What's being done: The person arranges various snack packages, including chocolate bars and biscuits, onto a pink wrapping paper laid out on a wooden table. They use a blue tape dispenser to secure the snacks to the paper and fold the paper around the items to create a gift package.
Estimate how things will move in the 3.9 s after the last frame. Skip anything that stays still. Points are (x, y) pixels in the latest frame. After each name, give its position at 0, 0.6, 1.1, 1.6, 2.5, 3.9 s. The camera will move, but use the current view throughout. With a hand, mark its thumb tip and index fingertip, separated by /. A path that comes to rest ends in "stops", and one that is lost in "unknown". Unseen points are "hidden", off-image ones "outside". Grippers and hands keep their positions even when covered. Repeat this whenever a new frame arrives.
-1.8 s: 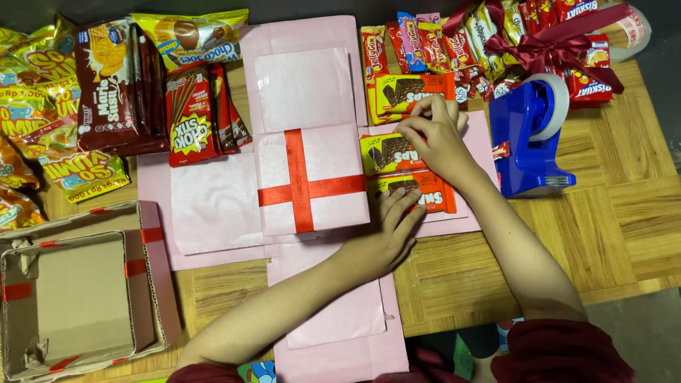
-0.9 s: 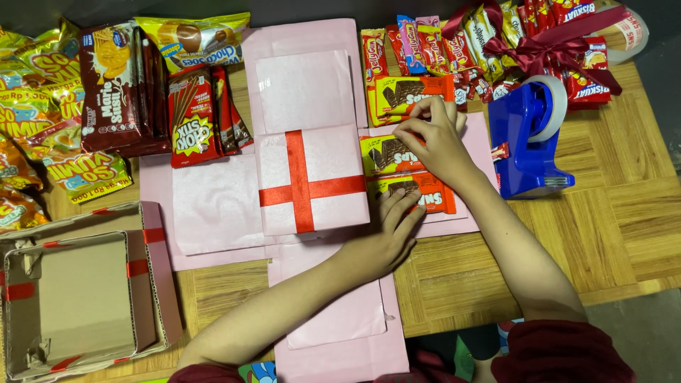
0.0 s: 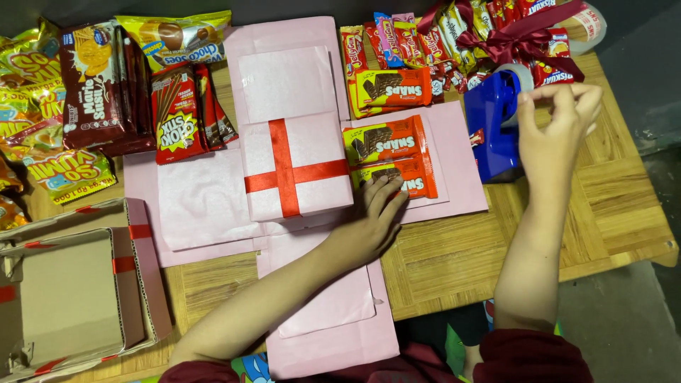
strip of clear tape: (521, 98) (526, 133) (529, 174) (436, 133) (384, 123) (384, 124)
right hand: (524, 97)/(532, 101) (532, 151)/(532, 151) (531, 181)/(533, 178) (439, 136)/(439, 129) (386, 118)/(398, 84) (380, 121)/(391, 128)

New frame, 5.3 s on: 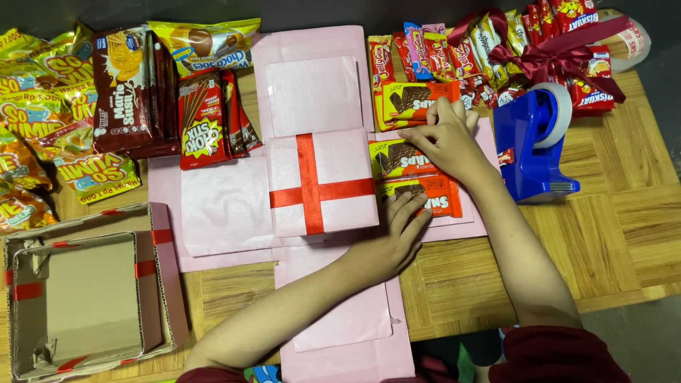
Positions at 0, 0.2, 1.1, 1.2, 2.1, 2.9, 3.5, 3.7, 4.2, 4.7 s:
strip of clear tape: hidden hidden hidden hidden (554, 160) (551, 192) (435, 226) (420, 225) stops
left hand: (419, 242)/(430, 210) (419, 242)/(430, 210) (420, 243)/(429, 211) (420, 243)/(429, 211) (418, 244)/(424, 211) (417, 242)/(423, 207) (402, 234)/(420, 206) (400, 236)/(407, 221) (401, 235)/(404, 225) (419, 241)/(419, 232)
right hand: (402, 130)/(414, 143) (400, 132)/(408, 143) (410, 129)/(422, 140) (426, 127)/(429, 129) (554, 173)/(556, 175) (554, 199)/(561, 195) (455, 232)/(443, 225) (437, 226)/(427, 225) stops

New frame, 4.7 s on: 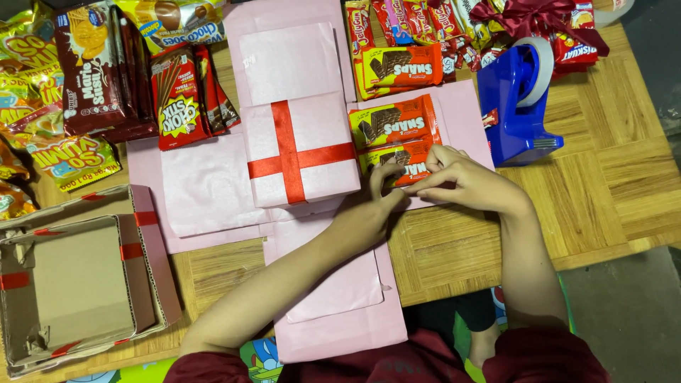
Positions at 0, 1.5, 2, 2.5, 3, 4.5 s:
left hand: (405, 208)/(405, 200) (395, 206)/(406, 198) (395, 209)/(407, 197) (394, 210)/(407, 198) (395, 211)/(408, 197) (390, 209)/(408, 190)
right hand: (422, 197)/(410, 194) (419, 182)/(420, 169) (405, 192)/(411, 180) (405, 191)/(412, 178) (404, 185)/(408, 171) (423, 142)/(413, 137)

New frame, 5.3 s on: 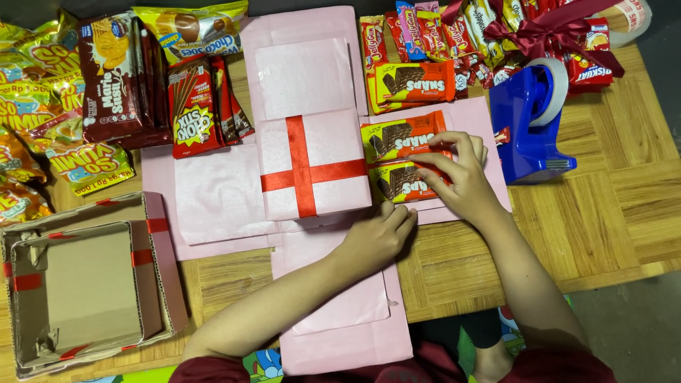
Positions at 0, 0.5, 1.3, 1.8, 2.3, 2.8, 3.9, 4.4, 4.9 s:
right hand: (415, 171)/(412, 158) (415, 169)/(413, 159) (417, 169)/(414, 159) (419, 169)/(415, 160) (421, 166)/(416, 158) (428, 139)/(417, 127) (402, 147)/(407, 126) (403, 160)/(407, 122) (413, 204)/(395, 128)

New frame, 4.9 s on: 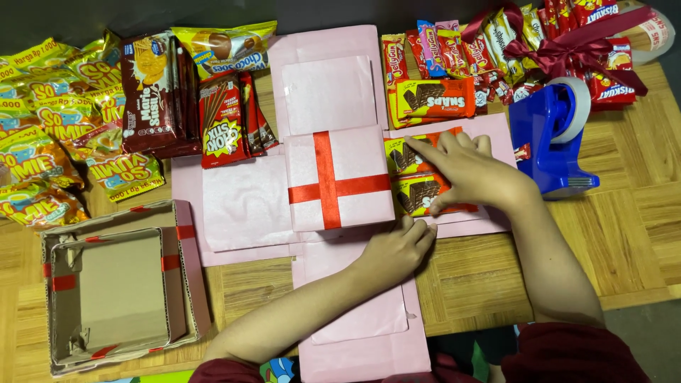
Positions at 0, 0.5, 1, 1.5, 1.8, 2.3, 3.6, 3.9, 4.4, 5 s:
left hand: (422, 238)/(431, 230) (421, 240)/(431, 231) (420, 239)/(434, 228) (418, 241)/(433, 215) (416, 241)/(431, 215) (414, 241)/(435, 220) (413, 241)/(432, 221) (413, 239)/(431, 222) (414, 236)/(429, 223) (416, 237)/(431, 211)
right hand: (429, 214)/(411, 140) (437, 213)/(410, 146) (436, 198)/(422, 162) (447, 193)/(431, 179) (454, 191)/(447, 182) (451, 156)/(432, 140) (449, 140)/(431, 130) (422, 170)/(422, 121) (438, 170)/(436, 130) (446, 177)/(435, 134)

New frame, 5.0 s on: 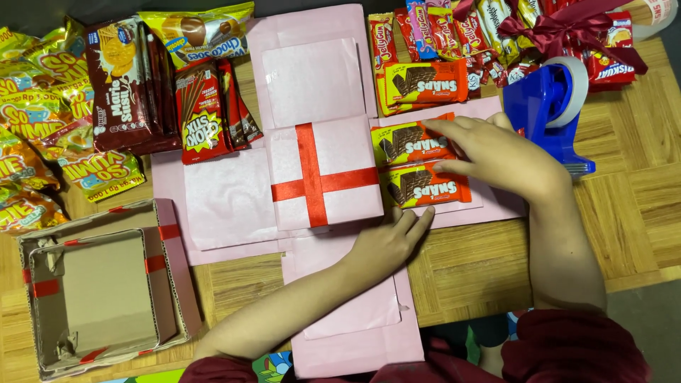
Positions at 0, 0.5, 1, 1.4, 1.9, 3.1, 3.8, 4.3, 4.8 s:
left hand: (411, 231)/(427, 203) (405, 229)/(428, 208) (408, 231)/(423, 216) (408, 230)/(424, 217) (408, 232)/(423, 220) (411, 233)/(427, 219) (411, 235)/(429, 220) (414, 239)/(427, 217) (414, 243)/(429, 230)
right hand: (442, 168)/(430, 123) (430, 204)/(412, 127) (427, 208)/(390, 140) (419, 155)/(406, 123) (440, 135)/(412, 109) (430, 206)/(436, 188) (433, 212)/(437, 189) (429, 198)/(439, 185) (430, 205)/(440, 191)

